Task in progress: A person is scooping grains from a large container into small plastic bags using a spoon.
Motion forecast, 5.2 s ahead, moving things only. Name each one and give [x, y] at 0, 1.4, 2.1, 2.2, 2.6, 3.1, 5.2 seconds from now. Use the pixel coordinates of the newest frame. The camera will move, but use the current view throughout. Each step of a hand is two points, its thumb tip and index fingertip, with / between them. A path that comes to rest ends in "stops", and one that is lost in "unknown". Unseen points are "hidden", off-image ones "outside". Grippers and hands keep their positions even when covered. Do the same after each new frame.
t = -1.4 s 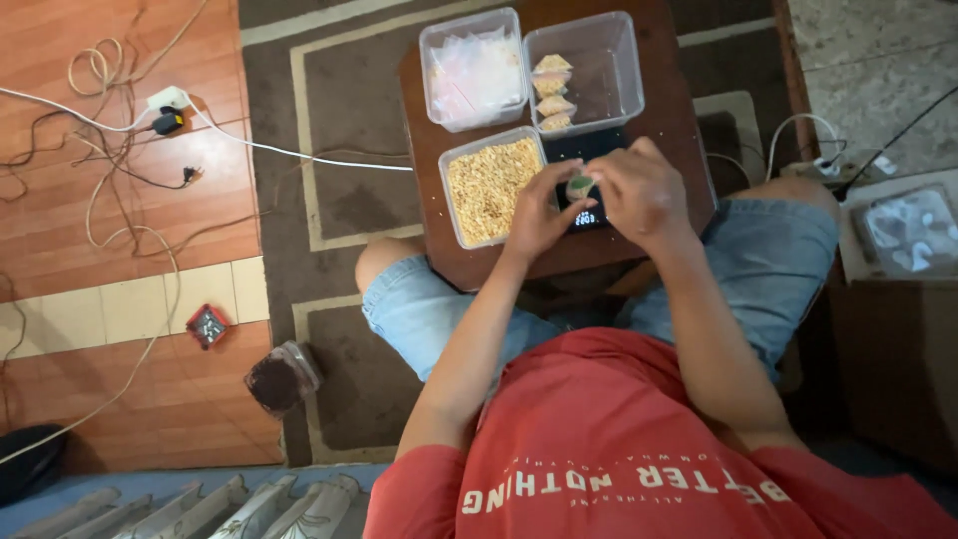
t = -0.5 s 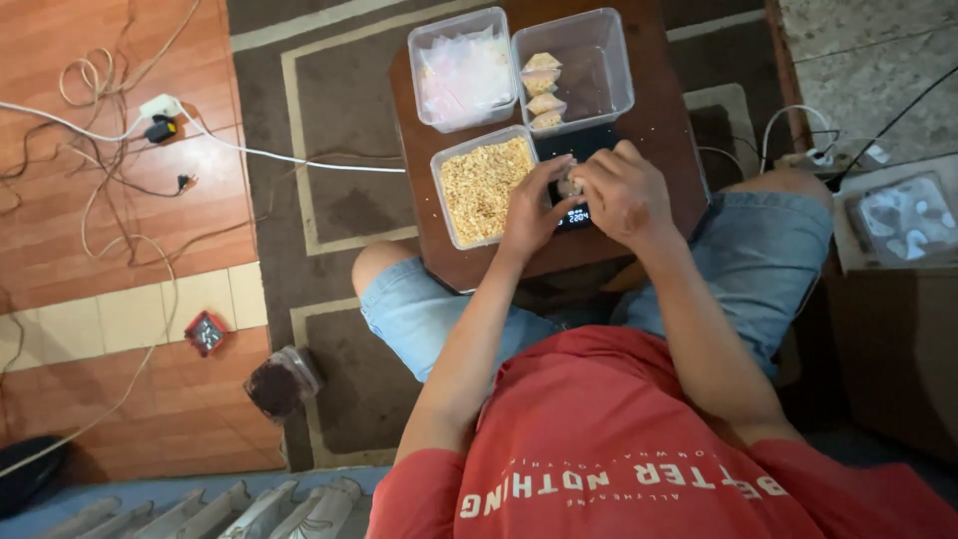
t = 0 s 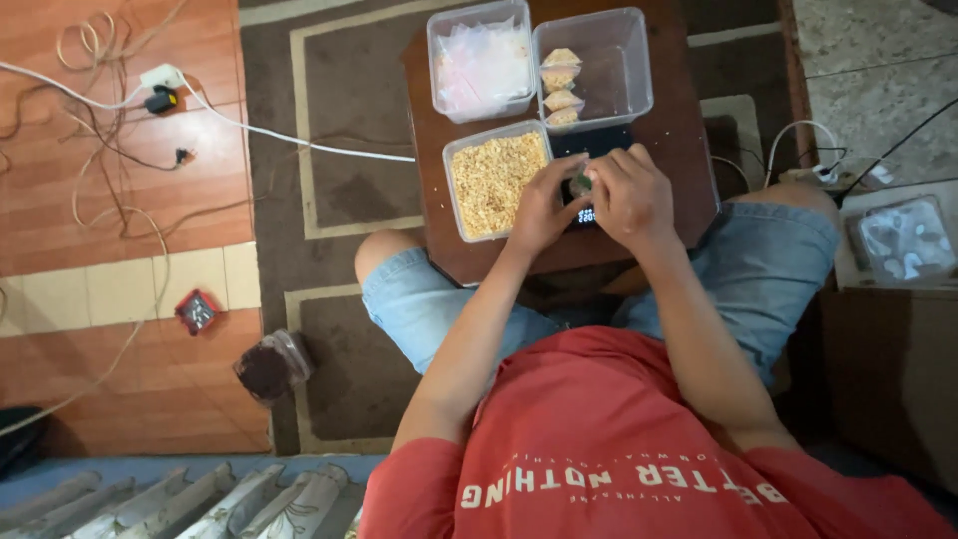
green plastic spoon: [581, 184] [549, 144] [617, 159] [620, 158] [616, 160] [612, 159] [504, 201]
left hand: [597, 199]/[589, 158] [601, 201]/[586, 166] [605, 202]/[588, 154] [603, 200]/[588, 156] [604, 201]/[588, 156] [602, 200]/[586, 155] [538, 184]/[532, 178]
right hand: [592, 170]/[591, 177] [577, 118]/[563, 123] [657, 142]/[638, 149] [657, 143]/[637, 149] [648, 143]/[632, 149] [645, 142]/[629, 150] [502, 181]/[504, 178]

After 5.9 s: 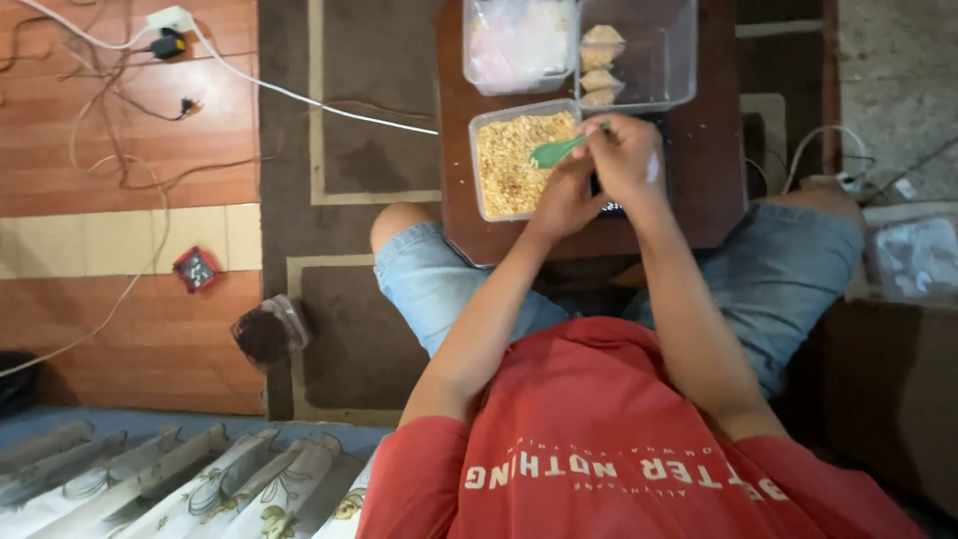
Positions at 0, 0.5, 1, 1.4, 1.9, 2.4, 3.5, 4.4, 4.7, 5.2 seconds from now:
green plastic spoon: [558, 150] [662, 135] [654, 141] [642, 148] [549, 160] [537, 166] [664, 138] [645, 147] [639, 150] [539, 170]
left hand: [624, 193]/[613, 154] [630, 191]/[623, 142] [630, 190]/[623, 145] [631, 189]/[620, 147] [597, 197]/[592, 180] [585, 196]/[574, 174] [626, 191]/[620, 148] [626, 191]/[620, 147] [627, 191]/[619, 151] [611, 190]/[598, 158]
right hand: [587, 129]/[576, 133] [709, 118]/[687, 123] [689, 125]/[669, 134] [674, 129]/[657, 142] [564, 151]/[556, 153] [542, 156]/[544, 156] [710, 125]/[690, 129] [675, 131]/[657, 140] [667, 137]/[652, 147] [556, 160]/[554, 161]

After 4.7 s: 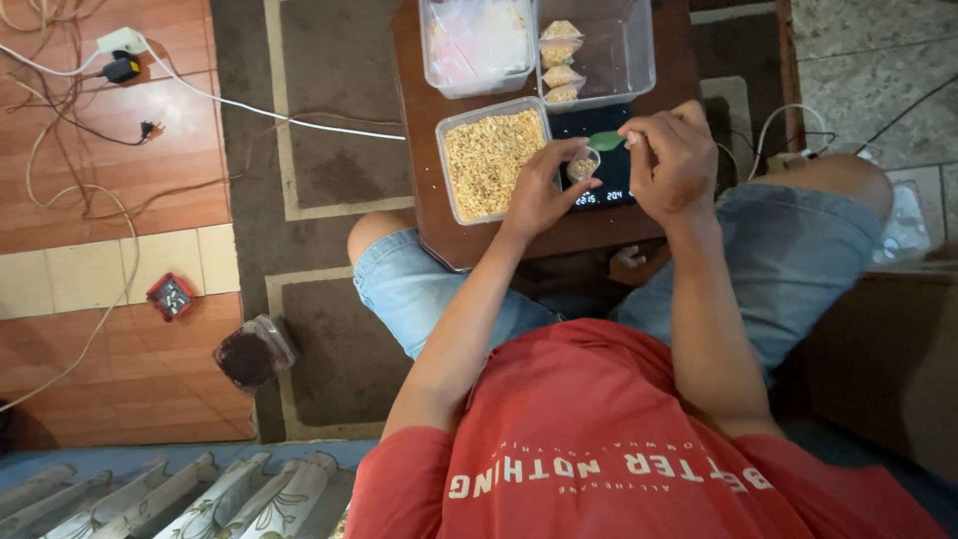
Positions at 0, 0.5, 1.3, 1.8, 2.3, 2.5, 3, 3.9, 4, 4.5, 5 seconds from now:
green plastic spoon: [609, 141] [513, 169] [519, 147] [606, 115] [638, 118] [633, 123] [627, 126] [591, 164] [608, 146] [808, 218] [830, 208]
small clear plastic bag of grains: [582, 166] hidden hidden [584, 168] [585, 168] [585, 168] [581, 167] [584, 170] [584, 168] [585, 158] [599, 123]
left hand: [601, 183]/[590, 143] [587, 182]/[570, 151] [576, 170]/[569, 149] [603, 184]/[591, 144] [603, 185]/[593, 145] [603, 184]/[593, 141] [602, 185]/[591, 143] [602, 183]/[592, 142] [602, 183]/[592, 141] [602, 176]/[591, 133] [605, 146]/[613, 91]
right hand: [635, 126]/[621, 138] [529, 158]/[527, 159] [532, 135]/[528, 140] [649, 99]/[630, 102] [683, 100]/[660, 107] [679, 101]/[657, 106] [668, 107]/[648, 115] [603, 142]/[598, 147] [637, 135]/[626, 144] [850, 221]/[839, 224] [864, 214]/[857, 218]

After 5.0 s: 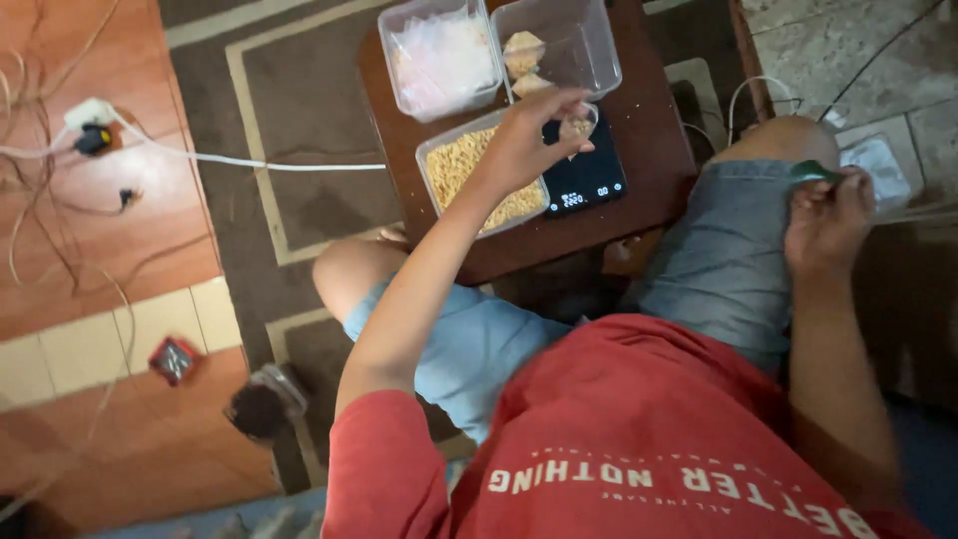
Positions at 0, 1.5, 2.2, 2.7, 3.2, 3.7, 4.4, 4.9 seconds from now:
green plastic spoon: [813, 172] [797, 184] [710, 153] [558, 97] [474, 149] [464, 130] [487, 107] [562, 92]
small clear plastic bag of grains: [578, 126] [583, 108] [564, 132] [583, 144] hidden hidden [584, 155] [568, 132]
left hand: [587, 147]/[587, 94] [598, 126]/[592, 79] [577, 149]/[580, 109] [594, 162]/[582, 145] [608, 181]/[597, 161] [598, 152]/[587, 133] [596, 161]/[584, 148] [574, 156]/[568, 118]
right hand: [847, 173]/[840, 178] [827, 169]/[820, 171] [753, 137]/[739, 140] [593, 72]/[584, 76] [479, 125]/[470, 128] [461, 111]/[461, 121] [497, 73]/[489, 83] [590, 63]/[577, 70]

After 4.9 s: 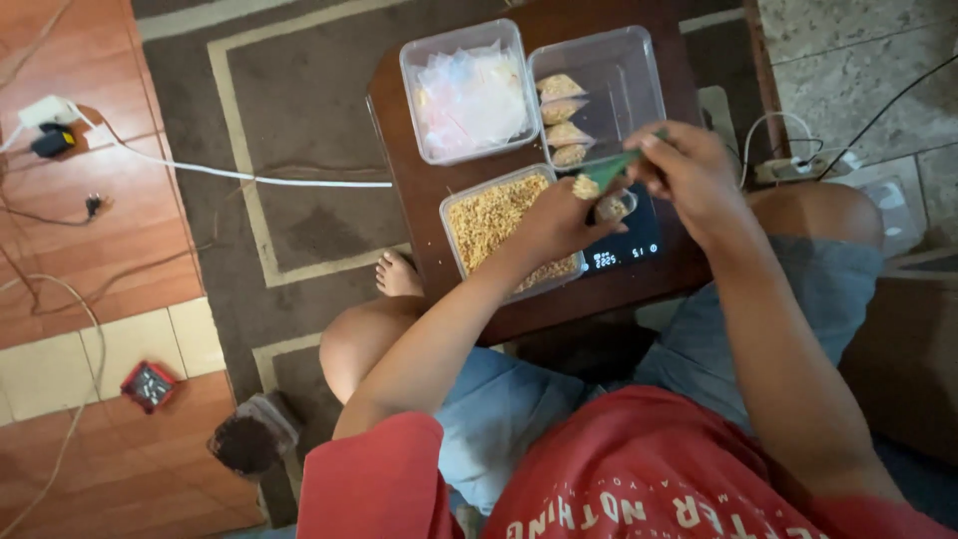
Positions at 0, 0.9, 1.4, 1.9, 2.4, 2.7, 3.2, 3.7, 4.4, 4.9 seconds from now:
green plastic spoon: [612, 166] [660, 176] [660, 174] [657, 176] [650, 179] [649, 182] [647, 184] [646, 187] [617, 199] [619, 190]
left hand: [619, 232]/[616, 193] [620, 225]/[626, 178] stops
right hand: [647, 140]/[631, 144] [708, 153]/[685, 161] [704, 156]/[680, 162] [701, 157]/[677, 164] [690, 157]/[669, 164] [694, 159]/[670, 167] [687, 159]/[666, 169] [686, 158]/[665, 168] [632, 192]/[623, 195] [634, 197]/[623, 199]

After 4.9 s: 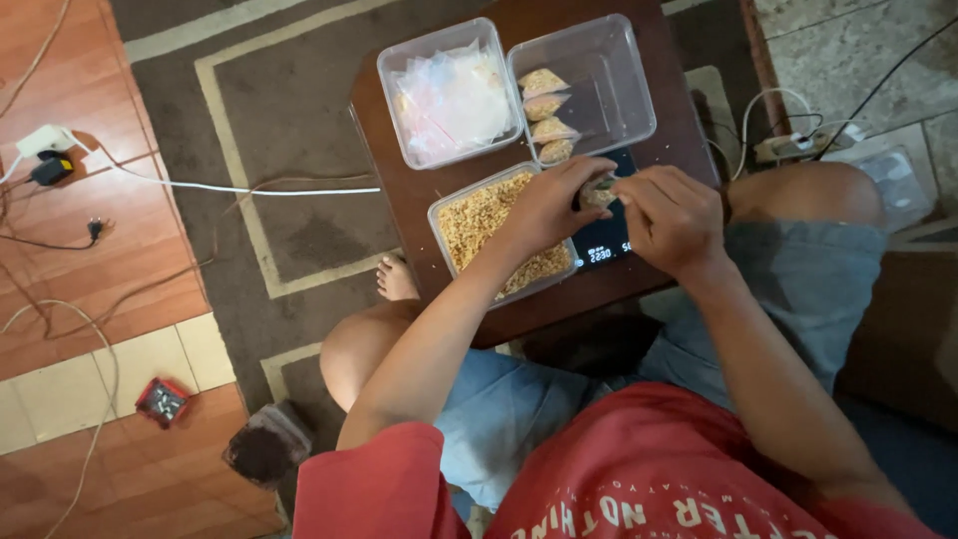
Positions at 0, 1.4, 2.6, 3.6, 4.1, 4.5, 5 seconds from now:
green plastic spoon: [605, 183] [574, 239] [618, 226] [640, 170] [638, 170] [631, 174] [612, 221]
right hand: [620, 189]/[610, 192] [609, 227]/[596, 233] [655, 203]/[638, 209] [696, 153]/[668, 160] [694, 152]/[668, 160] [684, 152]/[661, 161] [648, 197]/[630, 215]

